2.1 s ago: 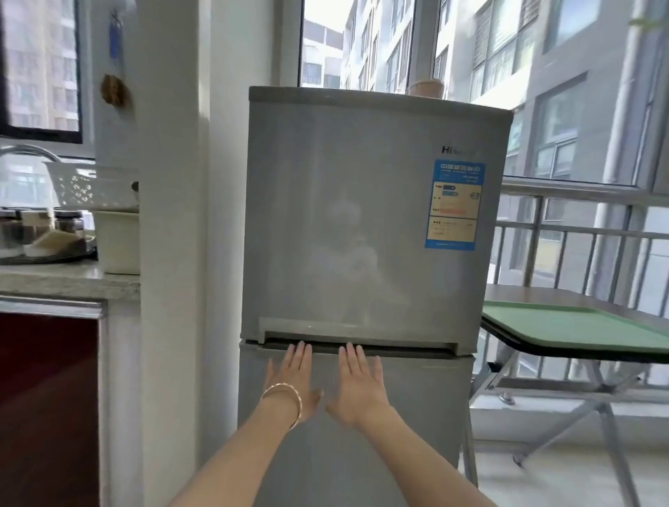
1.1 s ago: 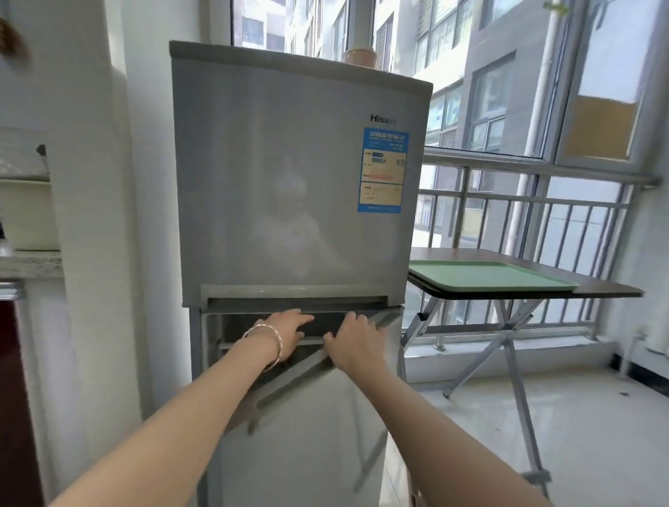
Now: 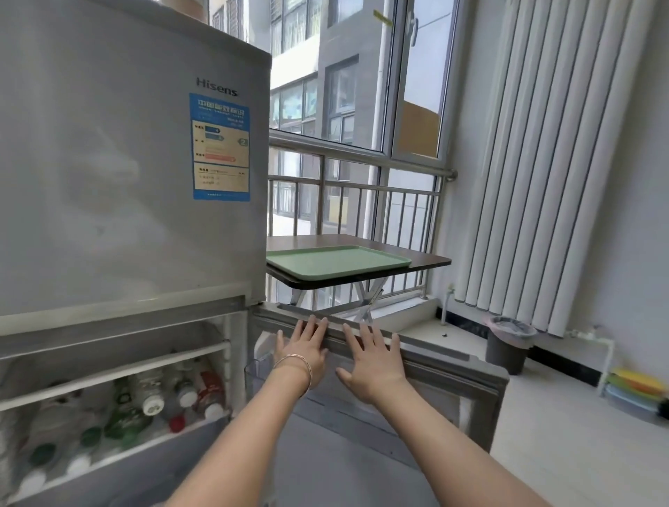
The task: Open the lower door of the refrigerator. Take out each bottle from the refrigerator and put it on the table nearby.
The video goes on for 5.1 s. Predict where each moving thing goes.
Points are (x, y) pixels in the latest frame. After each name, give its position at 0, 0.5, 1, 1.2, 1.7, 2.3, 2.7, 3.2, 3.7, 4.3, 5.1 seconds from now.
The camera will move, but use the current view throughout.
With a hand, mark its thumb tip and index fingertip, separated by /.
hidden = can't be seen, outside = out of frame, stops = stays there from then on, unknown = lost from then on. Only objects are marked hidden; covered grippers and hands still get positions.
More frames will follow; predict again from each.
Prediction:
white-capped bottle with green neck band: (184, 389) (184, 389) (184, 389) (184, 389) (181, 389) (182, 399) (221, 332) (305, 216) (285, 224) (285, 235) (285, 235)
left hand: (323, 347)/(325, 316) (273, 354)/(278, 330) (174, 405)/(178, 392) (162, 406)/(167, 395) (152, 407)/(157, 399) (200, 408)/(190, 390) (234, 332)/(233, 312) (324, 215)/(305, 198) (293, 214)/(282, 219) (292, 221)/(297, 236) (138, 400)/(140, 404)
right hand: (336, 366)/(346, 322) (289, 356)/(287, 337) (178, 403)/(186, 382) (170, 415)/(181, 396) (178, 411)/(184, 389) (178, 379)/(169, 350) (217, 318)/(248, 261) (293, 236)/(314, 209) (277, 235)/(289, 228) (288, 239)/(291, 233) (139, 431)/(147, 422)

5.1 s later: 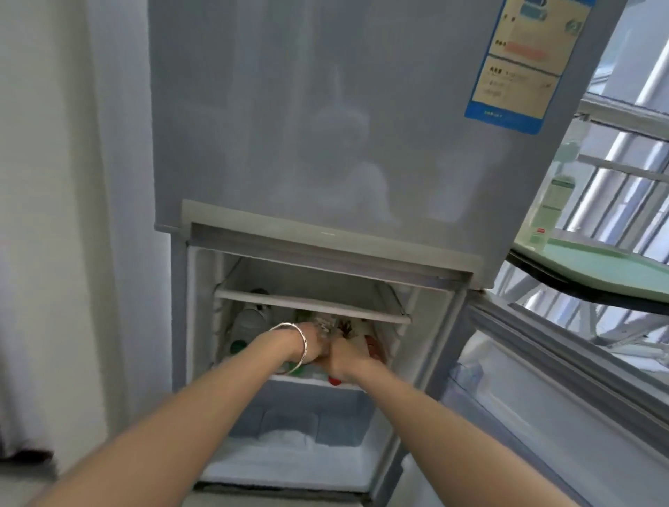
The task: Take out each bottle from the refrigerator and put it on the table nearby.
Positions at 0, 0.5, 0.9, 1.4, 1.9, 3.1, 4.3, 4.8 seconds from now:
white-capped bottle with yellow label: (325, 327) (322, 330) (338, 331) (350, 362) (453, 314) (595, 199) stops
left hand: (320, 341)/(318, 344) (291, 355)/(302, 340) (308, 350)/(312, 331) (355, 364)/(358, 321) (492, 295)/(466, 270) (619, 208)/(594, 227) (362, 317)/(352, 333) unknown
right hand: (310, 369)/(316, 362) (304, 371)/(304, 336) (333, 358)/(327, 334) (352, 350)/(352, 315) (473, 311)/(491, 266) (584, 221)/(583, 221) (341, 326)/(348, 331) (261, 370)/(260, 333)

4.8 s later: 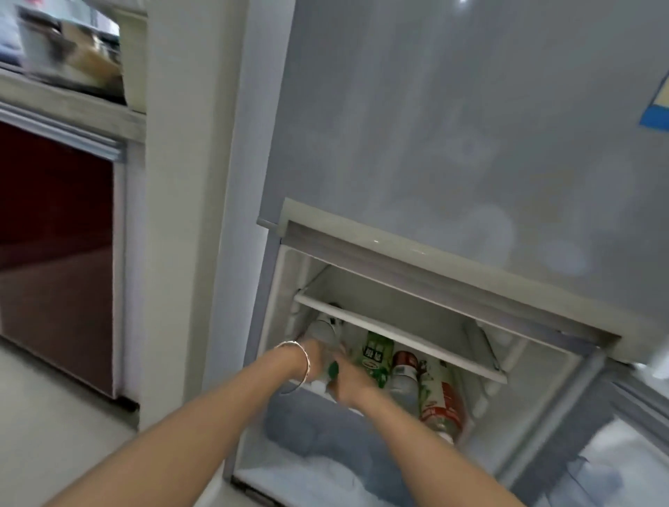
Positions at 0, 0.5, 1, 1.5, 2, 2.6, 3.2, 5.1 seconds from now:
clear unlabeled bottle with green cap: (340, 359) (340, 360) (372, 367) (514, 396) outside outside outside outside
right hand: (324, 387)/(330, 347) (328, 388)/(329, 364) (377, 394)/(373, 347) (539, 303)/(561, 275) outside outside outside (329, 377)/(317, 352)

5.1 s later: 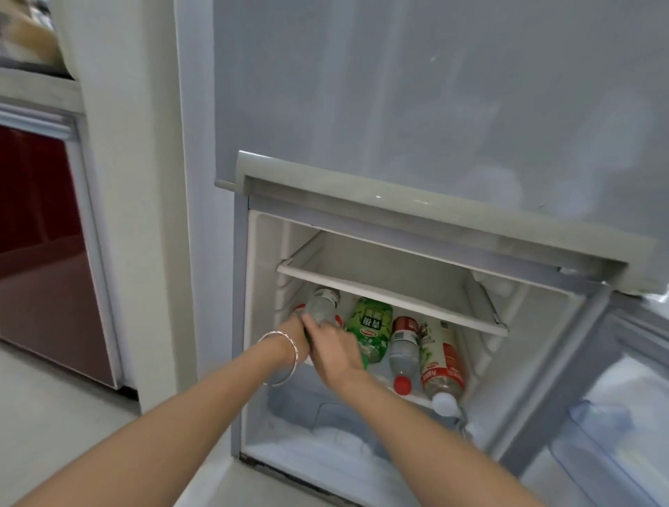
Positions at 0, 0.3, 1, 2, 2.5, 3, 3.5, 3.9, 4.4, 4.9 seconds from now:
water bottle with green cap and green-white label: (319, 312) (335, 317) outside outside outside stops
water bottle with white cap and red-white label: (294, 339) (294, 339) (294, 339) hidden hidden hidden (299, 319) (296, 326) (314, 352) (626, 210)
right hand: (321, 346)/(306, 322) (331, 310)/(336, 282) outside outside outside (363, 316)/(366, 319) (288, 346)/(288, 332) (296, 354)/(294, 344) (309, 300)/(327, 279) outside

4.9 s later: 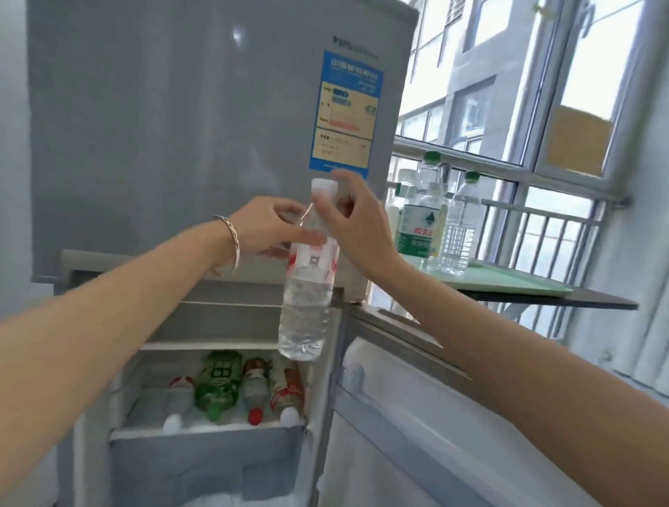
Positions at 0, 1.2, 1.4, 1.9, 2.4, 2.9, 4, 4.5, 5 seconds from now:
water bottle with white cap and red-white label: (310, 272) (453, 219) (452, 208) stops
water bottle with white cap and red-white label: (179, 401) (179, 401) (179, 401) (179, 401) (179, 401) (176, 400) (219, 357) (418, 180) (500, 214)
left hand: (325, 245)/(320, 225) (477, 228)/(481, 243) (456, 211)/(457, 219) (276, 271)/(292, 279) (141, 396)/(151, 405) (150, 420)/(157, 419) (238, 342)/(235, 310) (460, 142)/(416, 134) (503, 214)/(492, 224)
right hand: (316, 191)/(329, 176) (440, 229)/(440, 235) (472, 217)/(473, 213) (287, 266)/(278, 262) (176, 408)/(170, 391) (183, 428)/(165, 418) (211, 279)/(224, 269) (416, 199)/(424, 171) (498, 215)/(502, 209)

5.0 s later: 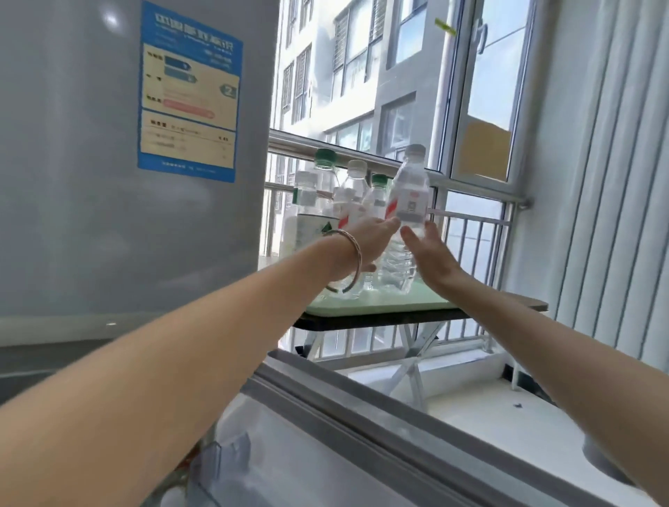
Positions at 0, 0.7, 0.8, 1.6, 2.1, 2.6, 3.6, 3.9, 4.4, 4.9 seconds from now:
water bottle with white cap and red-white label: (402, 222) (384, 235) (377, 242) stops
large green tea bottle: (15, 498) (15, 498) (15, 498) (15, 498) (57, 475) (31, 495) (187, 290) (328, 196) (336, 235) (322, 246)
left hand: (400, 222)/(394, 234) (390, 237)/(391, 250) (369, 228)/(375, 241) (10, 460)/(8, 498) outside outside (200, 261)/(165, 199) (354, 161)/(294, 125) (342, 237)/(306, 178) (274, 243)/(274, 242)
right hand: (400, 223)/(407, 216) (413, 233)/(417, 229) (407, 227)/(403, 227) (1, 487)/(9, 481) outside (73, 495)/(35, 486) (221, 272)/(215, 244) (354, 203)/(341, 181) (346, 245)/(344, 233) (290, 218)/(293, 236)

